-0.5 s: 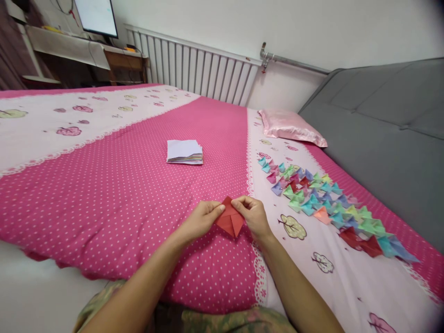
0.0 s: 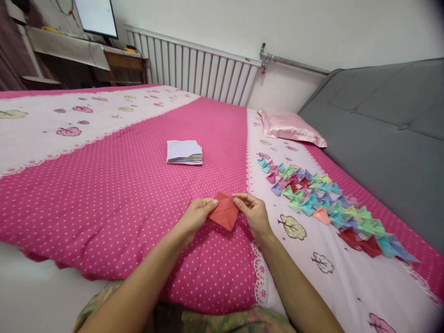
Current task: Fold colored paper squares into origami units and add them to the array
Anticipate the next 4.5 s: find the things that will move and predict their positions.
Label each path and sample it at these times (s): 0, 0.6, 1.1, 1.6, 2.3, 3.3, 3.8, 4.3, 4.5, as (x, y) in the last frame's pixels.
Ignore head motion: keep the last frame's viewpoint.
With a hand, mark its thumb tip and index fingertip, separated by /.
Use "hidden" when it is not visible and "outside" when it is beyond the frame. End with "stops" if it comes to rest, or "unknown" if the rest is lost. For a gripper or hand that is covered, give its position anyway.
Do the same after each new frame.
red origami paper: (225, 212) (219, 212) (218, 212) (222, 213) (220, 219) (228, 196) (230, 195) (229, 203) (228, 209)
left hand: (221, 201)/(224, 213) (215, 199)/(216, 205) (219, 200)/(221, 209) (227, 206)/(227, 216) (227, 204)/(225, 211) (217, 198)/(217, 201) (222, 201)/(222, 199) (225, 203)/(224, 200) (224, 207)/(228, 203)
right hand: (235, 200)/(233, 195) (231, 209)/(226, 204) (230, 205)/(228, 204) (229, 207)/(233, 197) (230, 206)/(233, 197) (229, 208)/(228, 197) (234, 201)/(233, 199) (238, 199)/(235, 201) (236, 201)/(235, 203)

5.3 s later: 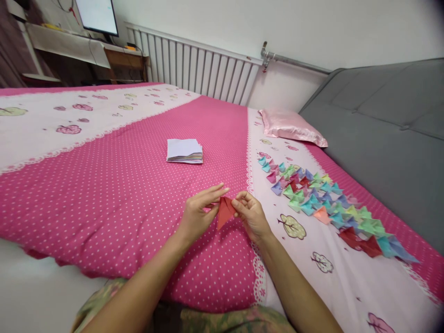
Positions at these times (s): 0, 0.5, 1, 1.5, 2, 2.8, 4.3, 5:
red origami paper: (225, 211) (228, 216) (224, 200) (224, 196) (230, 206) (231, 216) (221, 201) (223, 201)
left hand: (222, 204)/(228, 189) (221, 208)/(230, 206) (224, 206)/(226, 206) (223, 204)/(227, 202) (226, 213)/(228, 215) (232, 213)/(228, 220) (218, 200)/(221, 203) (218, 200)/(220, 204)
right hand: (233, 201)/(238, 199) (235, 198)/(237, 198) (244, 193)/(239, 195) (237, 198)/(234, 198) (235, 200)/(232, 199) (231, 203)/(230, 205) (229, 206)/(225, 201) (228, 207)/(226, 200)

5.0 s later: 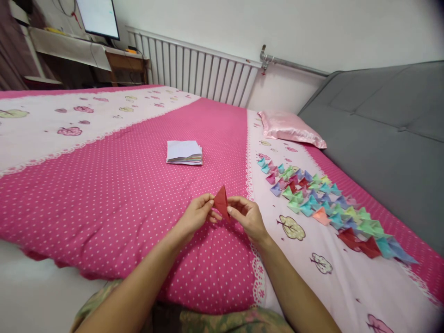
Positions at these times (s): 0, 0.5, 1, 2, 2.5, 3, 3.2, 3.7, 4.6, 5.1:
red origami paper: (222, 202) (230, 212) (232, 212) (220, 203) (221, 204) (229, 212) (230, 212) (229, 216) (224, 212) (222, 210)
left hand: (218, 201)/(220, 205) (226, 207)/(230, 213) (229, 203)/(230, 206) (215, 205)/(223, 208) (232, 212)/(233, 215) (236, 219)/(230, 226) (237, 223)/(234, 226) (236, 218)/(227, 229) (226, 205)/(223, 213) (222, 200)/(223, 207)
right hand: (227, 208)/(225, 201) (227, 211)/(225, 199) (230, 206)/(229, 203) (229, 214)/(220, 194) (228, 207)/(233, 185) (230, 203)/(233, 210) (234, 200)/(235, 211) (231, 203)/(233, 214) (226, 208)/(229, 213) (219, 217)/(219, 214)

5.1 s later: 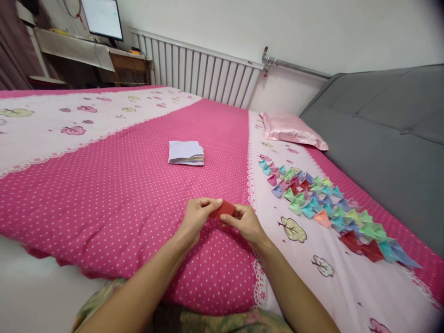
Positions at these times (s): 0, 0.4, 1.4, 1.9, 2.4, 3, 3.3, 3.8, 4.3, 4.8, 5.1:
left hand: (224, 200)/(225, 208) (223, 200)/(223, 209) (216, 195)/(219, 202) (220, 200)/(221, 207) (221, 203)/(227, 208) (232, 215)/(239, 206) (231, 209)/(237, 208) (230, 206)/(231, 211) (227, 203)/(224, 213) (221, 197)/(217, 212) (221, 197)/(220, 211)
right hand: (221, 217)/(220, 215) (220, 219)/(220, 218) (222, 222)/(226, 194) (226, 223)/(217, 210) (226, 215)/(220, 210) (228, 208)/(225, 205) (232, 204)/(228, 203) (229, 205)/(233, 205) (225, 211)/(225, 215) (226, 208)/(224, 216) (220, 215)/(219, 214)

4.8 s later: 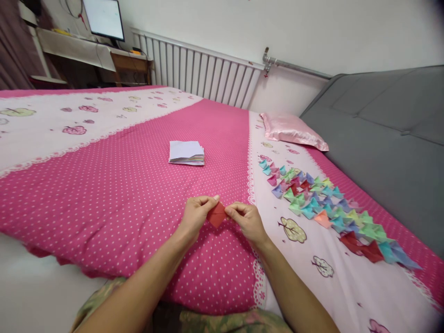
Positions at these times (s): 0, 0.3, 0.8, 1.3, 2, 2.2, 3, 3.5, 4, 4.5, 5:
red origami paper: (217, 215) (219, 214) (233, 205) (231, 199) (230, 195) (231, 200) (231, 203) (230, 199) (231, 201) (227, 210) (229, 203)
left hand: (221, 196)/(217, 212) (222, 197)/(221, 210) (229, 204)/(229, 208) (228, 203)/(223, 212) (227, 203)/(219, 186) (228, 207)/(227, 192) (226, 208)/(227, 203) (227, 206)/(227, 207) (228, 204)/(229, 192) (226, 207)/(232, 205) (230, 205)/(226, 193)
right hand: (227, 208)/(225, 216) (220, 215)/(219, 213) (234, 203)/(231, 203) (229, 205)/(230, 208) (234, 204)/(231, 200) (239, 205)/(234, 199) (237, 205)/(236, 202) (234, 205)/(233, 204) (234, 204)/(238, 204) (230, 206)/(229, 207) (235, 201)/(236, 203)

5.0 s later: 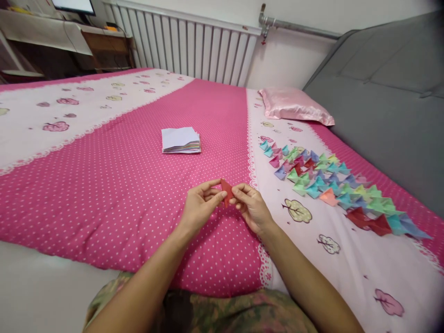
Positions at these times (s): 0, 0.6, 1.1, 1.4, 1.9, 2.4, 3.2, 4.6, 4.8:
red origami paper: (227, 191) (228, 195) (229, 199) (227, 199) (225, 197) (224, 200) (226, 193) (230, 198) (229, 197)
left hand: (228, 193)/(224, 180) (232, 197)/(235, 189) (232, 197)/(235, 190) (229, 192)/(231, 188) (224, 190)/(225, 191) (225, 192)/(226, 197) (232, 203)/(228, 211) (232, 199)/(237, 201) (231, 198)/(236, 199)
right hand: (233, 189)/(234, 191) (231, 192)/(229, 192) (231, 195)/(228, 191) (230, 193)/(230, 194) (231, 193)/(230, 192) (228, 196)/(228, 197) (229, 194)/(230, 190) stops

